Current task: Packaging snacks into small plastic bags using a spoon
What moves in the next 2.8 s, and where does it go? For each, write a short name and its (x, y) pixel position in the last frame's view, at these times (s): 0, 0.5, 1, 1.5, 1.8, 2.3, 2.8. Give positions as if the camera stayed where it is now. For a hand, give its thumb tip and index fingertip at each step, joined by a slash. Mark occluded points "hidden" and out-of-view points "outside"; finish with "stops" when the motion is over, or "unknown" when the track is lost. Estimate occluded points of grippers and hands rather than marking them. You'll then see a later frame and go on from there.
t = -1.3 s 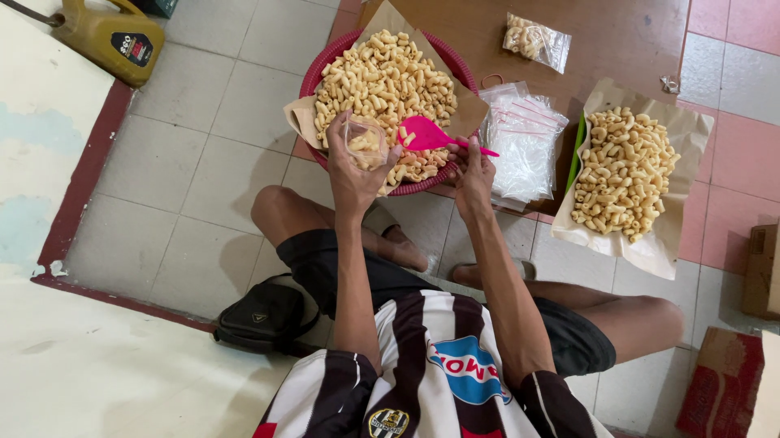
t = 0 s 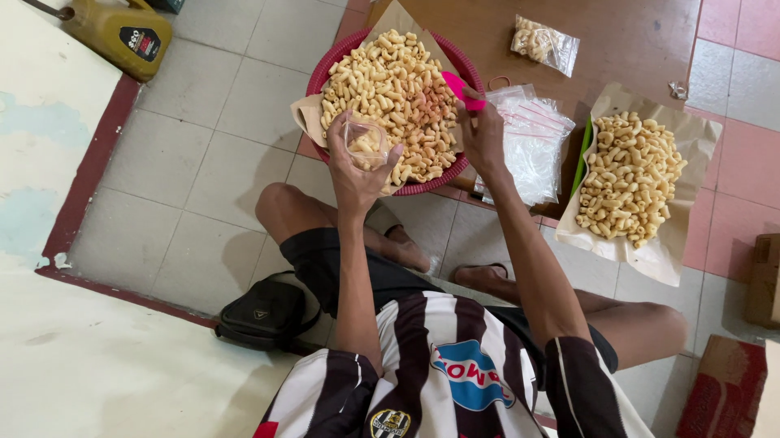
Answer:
pink plastic spoon: (464, 91) (426, 116) (448, 127) (462, 140) (459, 143) (453, 145) (469, 129)
small open clear plastic bag of snacks: (366, 144) (366, 144) (366, 142) (375, 144) (375, 143) (375, 143) (388, 145)
left hand: (403, 148)/(346, 110) (401, 149)/(347, 112) (404, 149)/(347, 109) (411, 150)/(357, 109) (411, 150)/(356, 108) (413, 149)/(357, 108) (422, 153)/(372, 109)
right hand: (457, 103)/(461, 89) (424, 128)/(426, 115) (474, 122)/(461, 124) (495, 138)/(480, 138) (494, 141)/(479, 141) (489, 143)/(475, 143) (521, 133)/(498, 129)

